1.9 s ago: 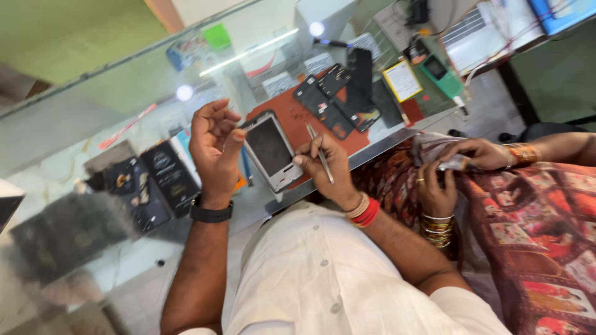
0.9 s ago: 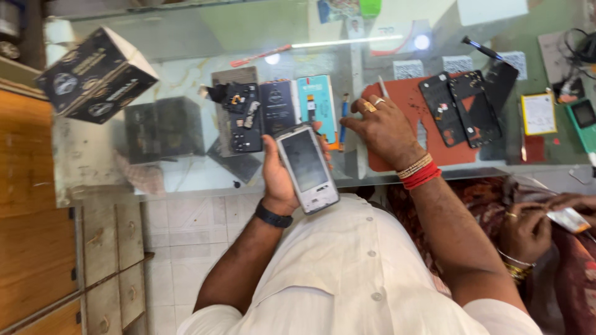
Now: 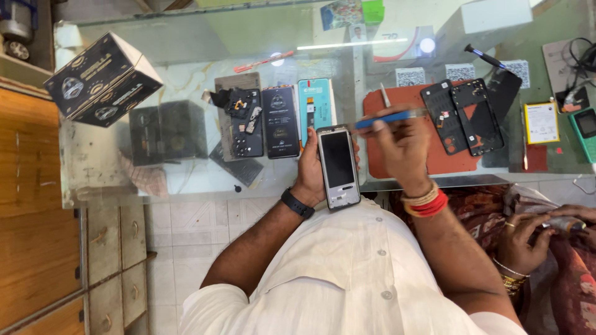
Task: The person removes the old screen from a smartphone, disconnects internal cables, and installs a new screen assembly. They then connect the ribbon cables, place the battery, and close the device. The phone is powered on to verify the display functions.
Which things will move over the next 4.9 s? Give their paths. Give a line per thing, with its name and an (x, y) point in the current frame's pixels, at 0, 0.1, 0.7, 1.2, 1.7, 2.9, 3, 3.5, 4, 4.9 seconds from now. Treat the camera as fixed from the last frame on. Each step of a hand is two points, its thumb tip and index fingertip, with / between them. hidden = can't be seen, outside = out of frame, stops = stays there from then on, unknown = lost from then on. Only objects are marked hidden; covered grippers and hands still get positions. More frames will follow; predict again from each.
silver smartphone chassis: (338, 167) (348, 166) (349, 143) (355, 132) (362, 133) (334, 81) (332, 82) (368, 94) (342, 116) (289, 125)
blue-handled pry tool: (389, 118) (368, 123) (408, 105) (386, 109) (374, 107) (389, 156) (416, 121) (410, 114) (412, 74) (348, 92)
left hand: (307, 128)/(352, 131) (320, 125)/(360, 128) (321, 105)/(364, 105) (327, 90)/(370, 101) (336, 86)/(370, 91) (286, 50)/(338, 26) (284, 52)/(333, 27) (327, 60)/(371, 41) (297, 90)/(337, 66) (242, 111)/(285, 86)
right hand: (376, 124)/(379, 116) (364, 125)/(370, 118) (394, 90)/(401, 85) (384, 88)/(391, 83) (369, 83)/(377, 80) (381, 134)/(389, 128) (404, 105)/(412, 100) (431, 100)/(446, 91) (439, 49)/(446, 41) (315, 220)/(293, 147)

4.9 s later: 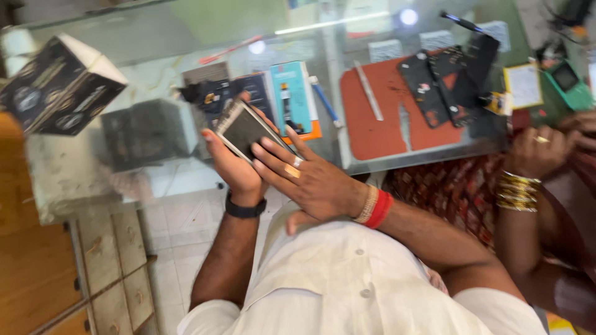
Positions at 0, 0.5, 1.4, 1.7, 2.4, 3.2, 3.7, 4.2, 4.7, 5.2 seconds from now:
silver smartphone chassis: (253, 137) (133, 206) (179, 169) (188, 168) (275, 112) (327, 47) (325, 62) (327, 60) (305, 60) (309, 59)
teal-backed screen assembly with ribbon cable: (292, 98) (292, 98) (277, 92) (281, 97) (358, 64) outside (434, 23) (408, 51) (398, 53) (376, 74)
left hand: (200, 131)/(243, 98) (57, 232)/(89, 169) (116, 166)/(162, 125) (125, 160)/(176, 120) (213, 95)/(264, 61) (273, 53)/(292, 5) (271, 45)/(284, 36) (273, 31)/(294, 46) (254, 26)/(274, 49) (263, 23)/(282, 48)
right hand: (285, 234)/(257, 162) (279, 131)/(292, 119) (263, 128)/(281, 84) (271, 116)/(280, 97) (407, 39)/(351, 43) outside outside/(429, 5) (418, 43)/(410, 49) (405, 45)/(395, 45) (385, 64)/(373, 65)

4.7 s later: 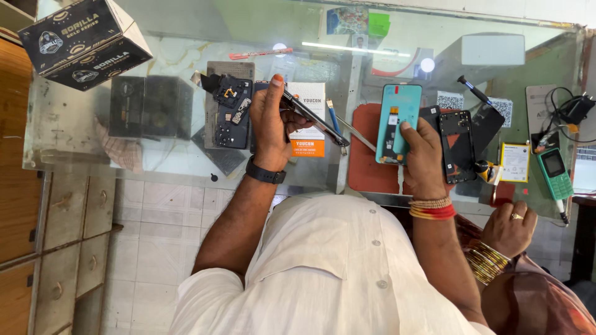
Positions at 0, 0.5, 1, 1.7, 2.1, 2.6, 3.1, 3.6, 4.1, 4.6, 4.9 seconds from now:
silver smartphone chassis: (312, 116) (316, 116) (324, 107) (355, 104) (361, 111) (348, 94) (356, 114) (372, 138) (399, 151) (433, 158) (446, 156)
teal-backed screen assembly with ribbon cable: (398, 124) (371, 138) (392, 137) (402, 125) stops
left hand: (274, 78)/(288, 98) (283, 77)/(295, 98) (294, 67)/(286, 87) (316, 71)/(308, 89) (321, 78)/(314, 97) (310, 96)/(367, 74) (320, 93)/(376, 99) (347, 113)/(384, 116) (376, 127)/(408, 134) (412, 138)/(436, 126) (421, 137)/(454, 132)
right hand: (404, 123)/(396, 120) (382, 134)/(373, 131) (389, 141)/(401, 133) (390, 145)/(395, 141) (391, 129)/(397, 117) (383, 127)/(378, 119) (390, 142)/(393, 143) (385, 157)/(390, 164) (412, 187)/(406, 179) (446, 198)/(446, 192) (484, 197)/(487, 197)

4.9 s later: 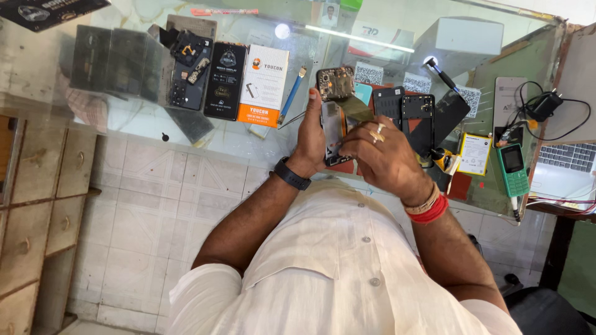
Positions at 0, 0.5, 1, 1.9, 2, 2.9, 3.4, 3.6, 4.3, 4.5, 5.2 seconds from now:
silver smartphone chassis: (337, 115) (320, 86) (295, 76) (310, 65) (309, 67) (307, 71) (319, 70) (336, 61) (309, 39) (298, 41) (229, 5)
left hand: (309, 92)/(347, 91) (286, 56)/(341, 74) (269, 40)/(318, 61) (283, 27)/(343, 58) (282, 28)/(341, 60) (267, 34)/(335, 60) (286, 51)/(317, 58) (302, 82)/(314, 75) (309, 80)/(324, 59) (294, 74)/(316, 43) (222, 48)/(255, 5)
right hand: (350, 154)/(345, 151) (311, 154)/(306, 149) (286, 115)/(290, 94) (305, 119)/(297, 111) (299, 125)/(296, 114) (325, 116)/(340, 107) (311, 116)/(318, 107) (323, 107)/(335, 104) (314, 97)/(315, 81) (310, 94)/(311, 78) (313, 108)/(330, 110)

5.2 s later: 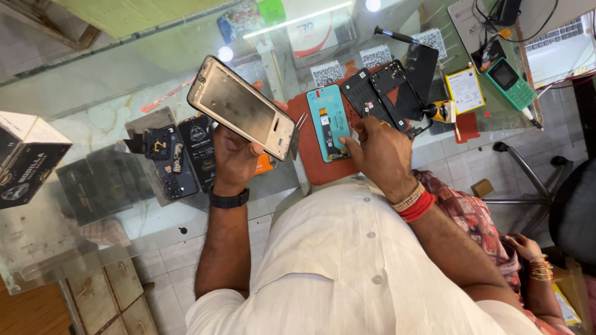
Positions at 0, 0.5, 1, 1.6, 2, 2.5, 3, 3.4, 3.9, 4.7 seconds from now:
silver smartphone chassis: (242, 108) (233, 117) (249, 112) (270, 111) (278, 115) (288, 130) (298, 131) (310, 135) (312, 138) (326, 143)
teal-backed screen assembly with ribbon cable: (330, 123) (318, 124) (336, 117) (380, 98) (397, 91) (443, 93) (415, 117) (380, 131) (379, 146) (382, 151)
left hand: (261, 152)/(259, 89) (246, 155)/(250, 94) (261, 152)/(263, 95) (284, 152)/(282, 91) (289, 155)/(294, 96) (294, 168)/(304, 111) (309, 174)/(312, 111) (321, 176)/(318, 117) (320, 179)/(321, 118) (326, 185)/(335, 130)
right hand: (345, 140)/(361, 132) (325, 138)/(346, 130) (342, 125)/(353, 129) (414, 111)/(377, 86) (411, 121)/(388, 87) (437, 134)/(433, 91) (393, 157)/(412, 109) (360, 173)/(385, 111) (354, 181)/(374, 123) (355, 181)/(387, 128)

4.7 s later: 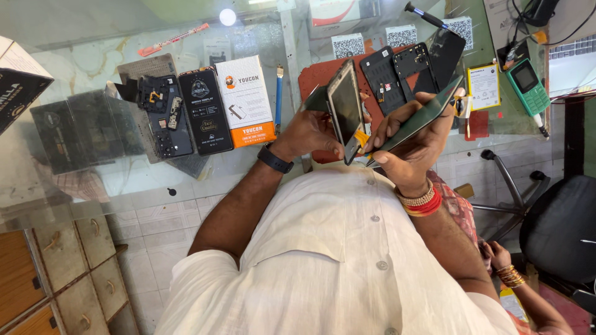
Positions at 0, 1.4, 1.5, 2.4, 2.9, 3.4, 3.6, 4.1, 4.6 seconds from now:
silver smartphone chassis: (346, 110) (354, 114) (355, 115) (360, 111) (346, 104) (341, 86) (346, 91) (349, 90) (351, 86)
teal-backed screen assembly with ribbon cable: (415, 121) (397, 127) (393, 127) (367, 112) (349, 100) (344, 82) (349, 87) (352, 86) (353, 82)
left hand: (340, 154)/(357, 97) (354, 155)/(358, 105) (356, 157)/(358, 104) (360, 145)/(365, 108) (348, 127)/(353, 87) (330, 99)/(360, 61) (335, 103)/(365, 67) (333, 92)/(363, 65) (348, 101)/(362, 72)
right hand: (376, 151)/(419, 99) (372, 159)/(403, 100) (369, 156)/(397, 99) (364, 153)/(376, 91) (382, 154)/(369, 103) (384, 131)/(384, 113) (377, 132)/(373, 118) (362, 145)/(376, 108) (374, 135)/(379, 105)

